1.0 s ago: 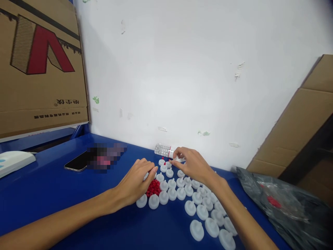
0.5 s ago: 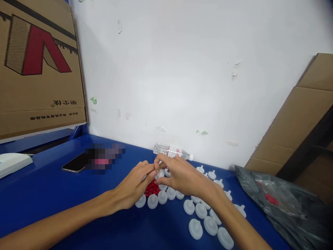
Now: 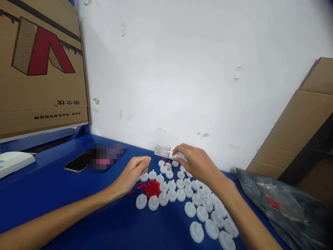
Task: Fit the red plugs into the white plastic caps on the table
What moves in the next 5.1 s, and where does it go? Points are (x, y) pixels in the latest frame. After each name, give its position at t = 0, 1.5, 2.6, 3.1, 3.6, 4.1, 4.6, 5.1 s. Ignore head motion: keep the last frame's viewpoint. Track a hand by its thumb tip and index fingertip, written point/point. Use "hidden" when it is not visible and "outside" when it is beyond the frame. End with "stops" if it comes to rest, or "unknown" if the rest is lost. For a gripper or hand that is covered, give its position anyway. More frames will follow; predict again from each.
white plastic cap: hidden (178, 162) (158, 171) (156, 176) (187, 150) hidden hidden hidden
left hand: (152, 158)/(141, 170) (154, 172)/(158, 175) (154, 165)/(150, 175) (154, 162)/(150, 175) (150, 159)/(144, 168) (154, 179)/(154, 183) (155, 180)/(155, 184) (155, 171)/(156, 176)
right hand: (177, 158)/(173, 158) (178, 157)/(180, 166) (157, 177)/(157, 173) (161, 171)/(153, 175) (186, 150)/(183, 149) (175, 161)/(179, 170) (176, 159)/(179, 170) (168, 162)/(167, 165)

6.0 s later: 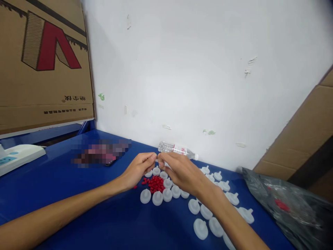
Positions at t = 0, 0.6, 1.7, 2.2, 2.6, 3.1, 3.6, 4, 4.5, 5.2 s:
white plastic cap: (163, 165) (177, 156) hidden hidden hidden hidden hidden hidden hidden hidden
white plastic cap: hidden hidden (165, 166) (172, 146) (161, 162) (159, 161) (172, 148) hidden hidden hidden
left hand: (158, 155)/(153, 169) (157, 170)/(157, 176) (155, 169)/(159, 171) (155, 163)/(160, 154) (157, 161)/(154, 163) (157, 155)/(154, 166) (151, 148)/(143, 160) (159, 176)/(158, 180) (158, 181)/(161, 184) (147, 153)/(155, 160)
right hand: (170, 165)/(163, 168) (175, 155)/(173, 161) (160, 157)/(165, 168) (168, 148)/(170, 145) (165, 167)/(161, 160) (162, 165)/(160, 163) (173, 150)/(166, 150) (162, 154)/(159, 157) (165, 152)/(164, 160) (217, 142)/(207, 148)

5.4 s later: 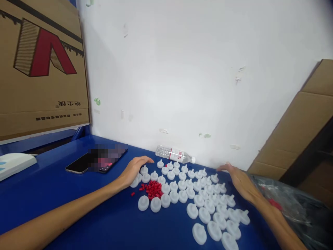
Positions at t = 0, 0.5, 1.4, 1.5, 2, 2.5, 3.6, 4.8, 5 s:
white plastic cap: (165, 170) (165, 170) (181, 176) (180, 173) (206, 160) hidden hidden hidden hidden
left hand: (147, 158)/(154, 163) (164, 161)/(168, 161) (182, 166)/(176, 176) (179, 164)/(170, 175) (148, 147)/(139, 156) (158, 174)/(160, 178) (143, 153)/(148, 161) (146, 163)/(143, 155) (142, 157)/(144, 156)
right hand: (227, 163)/(217, 169) (230, 163)/(221, 166) (182, 179)/(178, 173) (182, 177)/(177, 171) (202, 164)/(197, 157) (162, 165)/(165, 166) (225, 163)/(206, 166) (231, 167)/(219, 157) (226, 167)/(218, 158)

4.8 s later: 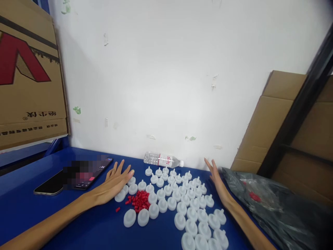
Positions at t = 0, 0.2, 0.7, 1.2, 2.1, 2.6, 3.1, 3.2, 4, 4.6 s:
white plastic cap: (120, 196) (120, 196) (120, 196) (120, 196) (120, 196) (120, 196) (120, 196) (120, 196) (128, 198) (133, 240)
left hand: (132, 174)/(130, 166) (128, 169)/(131, 167) (126, 170)/(129, 166) (125, 174)/(129, 167) (126, 175)/(129, 167) (126, 175)/(129, 167) (126, 168)/(126, 171) (127, 166)/(122, 177) (134, 184)/(123, 194) (139, 214)/(124, 234)
right hand: (215, 169)/(205, 160) (211, 169)/(204, 161) (200, 180)/(197, 173) (201, 180)/(197, 173) (201, 181)/(197, 174) (201, 181)/(197, 173) (201, 181)/(197, 174) (201, 181)/(197, 174) (201, 181)/(197, 174) (205, 174)/(199, 165)

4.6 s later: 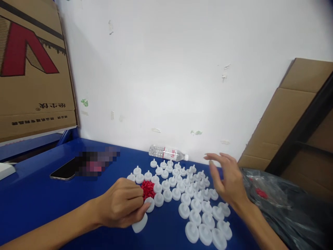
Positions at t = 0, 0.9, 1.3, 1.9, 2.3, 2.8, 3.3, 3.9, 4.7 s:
white plastic cap: (139, 223) (148, 226) (160, 212) (157, 214) (159, 205) (160, 204) (159, 205) (159, 215) (148, 188)
small red plug: hidden hidden hidden (135, 188) (152, 185) (155, 197) (154, 203) hidden hidden
left hand: (146, 200)/(132, 217) (145, 206)/(137, 222) (131, 186)/(124, 190) (131, 186)/(133, 188) (148, 183)/(155, 184) (152, 199)/(154, 198) (154, 207)/(153, 202) (151, 211)/(145, 223) (141, 178)/(141, 187)
right hand: (212, 167)/(206, 158) (141, 236)/(151, 221) (157, 219)/(160, 208) (152, 221)/(158, 211) (158, 210)/(155, 197) (159, 208)/(158, 195) (158, 210)/(158, 197) (156, 220)/(157, 205) (155, 214)/(156, 197)

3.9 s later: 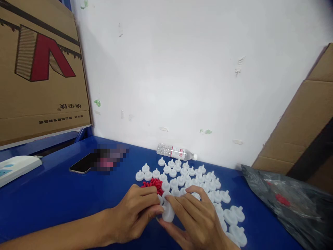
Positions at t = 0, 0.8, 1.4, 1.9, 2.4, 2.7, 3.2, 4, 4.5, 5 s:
white plastic cap: (168, 212) (157, 185) (138, 168) stops
white plastic cap: (140, 176) (140, 176) (140, 176) (140, 177) (151, 172) (168, 205) (172, 200) (173, 196) (173, 196) (171, 201)
small red plug: hidden hidden hidden hidden hidden hidden hidden (155, 177) (164, 193) (163, 196)
left hand: (160, 208)/(154, 219) (149, 175)/(149, 183) (140, 159)/(136, 164) (145, 167)/(137, 173) (148, 167)/(144, 172) (162, 210)/(162, 205) (145, 175)/(146, 178) (154, 177)/(156, 178) (160, 194)/(169, 192) (161, 197)/(165, 198)
right hand: (165, 216)/(165, 202) (164, 211)/(164, 195) (164, 211)/(157, 199) (166, 208)/(159, 201) (172, 205)/(163, 194) (164, 209)/(162, 190) (171, 200)/(166, 188) (172, 197)/(169, 187) (175, 195)/(170, 187) (171, 203)/(167, 191)

